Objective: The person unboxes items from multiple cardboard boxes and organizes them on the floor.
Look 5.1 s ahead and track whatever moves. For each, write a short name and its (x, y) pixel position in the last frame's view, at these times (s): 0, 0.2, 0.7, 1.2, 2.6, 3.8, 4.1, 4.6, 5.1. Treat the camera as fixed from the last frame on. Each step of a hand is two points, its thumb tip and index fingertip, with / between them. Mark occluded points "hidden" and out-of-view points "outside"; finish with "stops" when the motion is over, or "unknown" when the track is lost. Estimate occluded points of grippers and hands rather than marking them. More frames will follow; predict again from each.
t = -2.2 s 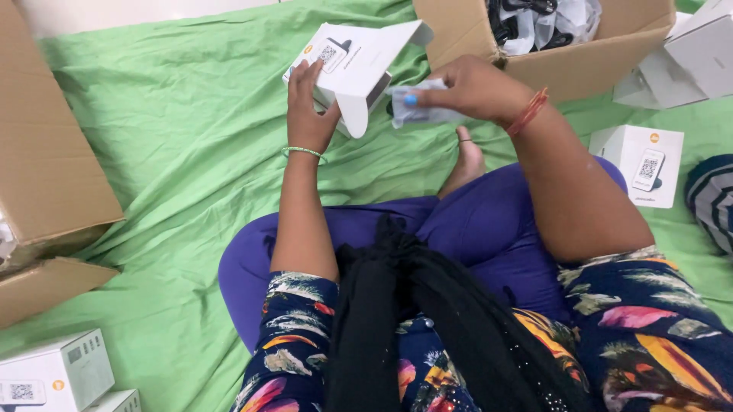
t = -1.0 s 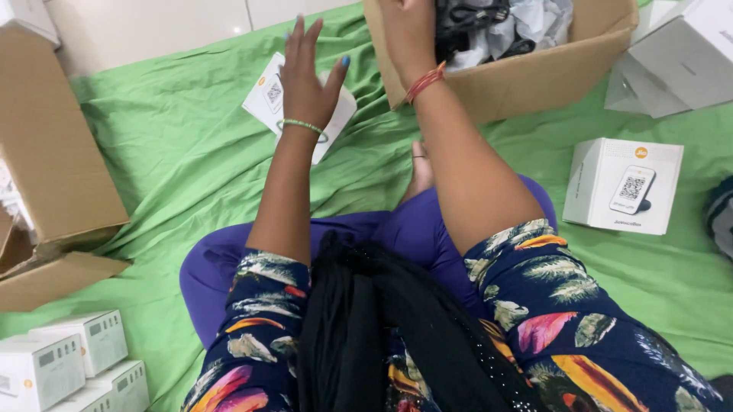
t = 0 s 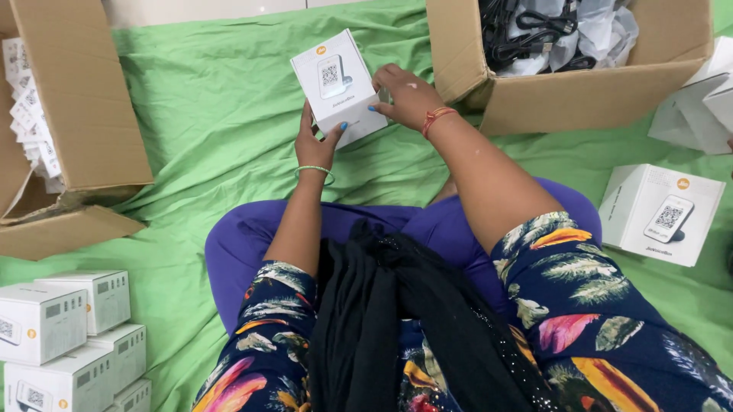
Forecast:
white QR-printed product box: (338, 87) (337, 88) (349, 85) (353, 89) (342, 78) (359, 71) stops
left hand: (344, 128)/(305, 99) (342, 130)/(302, 101) (342, 132)/(303, 88) (337, 111)/(326, 86) (316, 83)/(325, 83) (325, 81)/(330, 76) (317, 79)/(324, 76) (318, 80)/(324, 73) (330, 88)/(335, 84)
right hand: (374, 112)/(377, 90) (373, 112)/(376, 90) (369, 78)/(379, 60) (425, 51)/(408, 66) (367, 126)/(350, 106) (347, 107)/(346, 92) (355, 105)/(355, 91) (349, 106)/(354, 96) (354, 113)/(349, 102)

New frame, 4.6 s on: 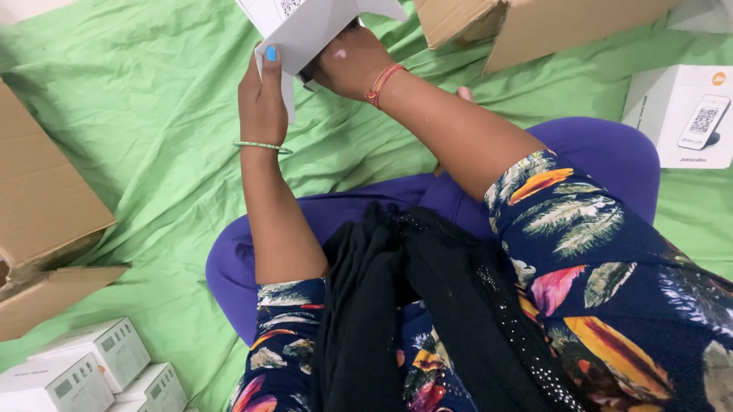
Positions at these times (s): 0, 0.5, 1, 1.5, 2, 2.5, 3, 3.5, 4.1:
white QR-printed product box: (304, 29) (310, 29) (318, 50) (297, 32) (270, 43) (298, 34) (280, 57) (282, 62) (274, 65)
left hand: (269, 50)/(277, 40) (285, 57)/(293, 50) (331, 115)/(298, 67) (278, 75)/(276, 65) (261, 75)/(260, 72) (293, 63)/(262, 35) (251, 51)/(202, 37) (222, 46)/(231, 58) (213, 56)/(211, 43)
right hand: (316, 72)/(320, 58) (324, 78)/(316, 66) (384, 67)/(362, 15) (335, 22)/(322, 5) (298, 54)/(295, 7) (293, 66)/outside (320, 38)/(321, 23) unknown

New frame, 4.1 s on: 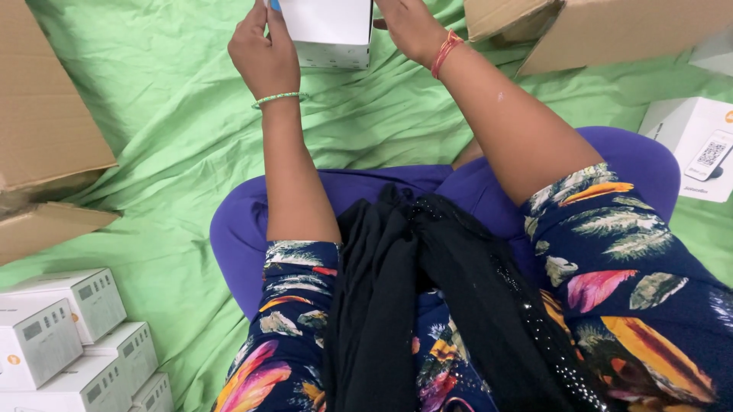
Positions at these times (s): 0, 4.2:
white QR-printed product box: (328, 30) (351, 35)
left hand: (270, 5)/outside (289, 16)/(288, 26)

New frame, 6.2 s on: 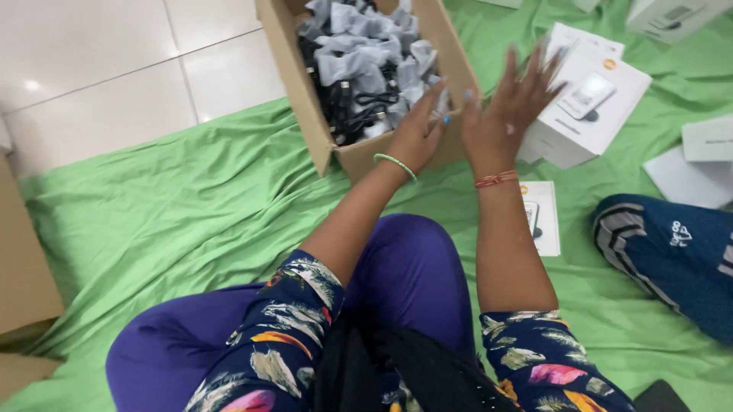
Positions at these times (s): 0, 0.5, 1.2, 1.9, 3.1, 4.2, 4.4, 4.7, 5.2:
white QR-printed product box: hidden outside outside outside (226, 178) (223, 177) (223, 178) (225, 179) (206, 178)
left hand: (444, 120)/(440, 80) (135, 220)/(108, 201) outside outside (212, 194)/(191, 180) (238, 197)/(211, 173) (245, 204)/(207, 173) (252, 213)/(209, 170) (253, 217)/(217, 172)
right hand: (472, 95)/(509, 49) (159, 254)/(101, 215) outside outside (256, 186)/(267, 186) (269, 185)/(273, 189) (265, 181)/(267, 189) (263, 169)/(260, 180) (239, 146)/(234, 165)

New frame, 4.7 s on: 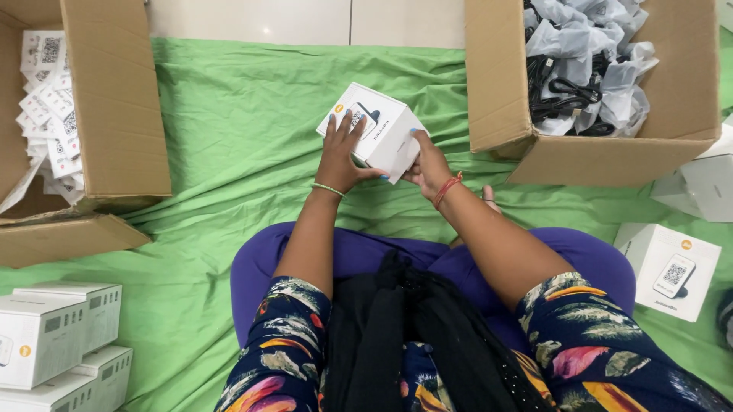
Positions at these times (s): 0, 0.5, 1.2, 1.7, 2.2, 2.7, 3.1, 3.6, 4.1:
left hand: (385, 175)/(362, 116) (384, 178)/(370, 121) (355, 132)/(350, 122) (354, 129)/(348, 123) (375, 140)/(373, 117) (376, 142)/(378, 120) (380, 147)/(378, 122) (377, 144)/(378, 121) (375, 139)/(381, 117)
right hand: (415, 133)/(401, 142) (414, 102)/(395, 120) (391, 165)/(386, 160) (383, 179)/(375, 159) (393, 162)/(391, 143) (368, 148)/(363, 127) (364, 143)/(366, 124) (367, 144)/(367, 124) (394, 160)/(389, 140)

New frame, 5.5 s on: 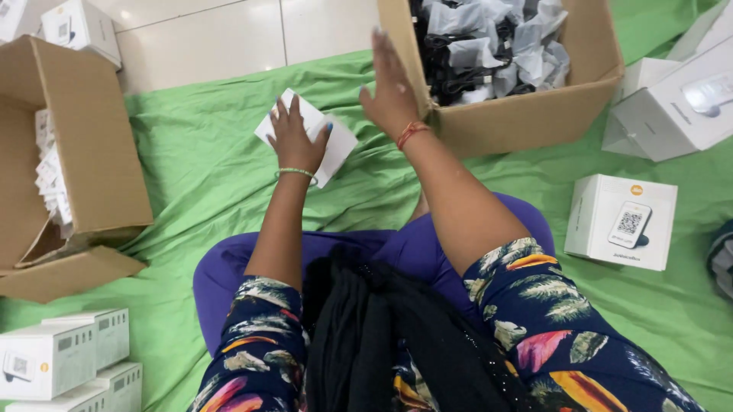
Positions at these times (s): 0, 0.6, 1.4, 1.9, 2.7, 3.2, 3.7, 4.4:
white QR-printed product box: (307, 137) (296, 141) (286, 138) (293, 132) (282, 129) (286, 129) (285, 126) (307, 131)
left hand: (330, 129)/(296, 95) (314, 177)/(268, 157) (264, 156)/(255, 140) (269, 156)/(254, 134) (262, 152)/(252, 136) (267, 155)/(252, 134) (283, 150)/(254, 130) (292, 160)/(284, 147)
right hand: (365, 89)/(378, 36) (341, 167)/(331, 122) (307, 129)/(314, 122) (322, 123)/(320, 111) (307, 135)/(303, 116) (316, 140)/(315, 121) (308, 158)/(288, 123) (329, 158)/(336, 118)

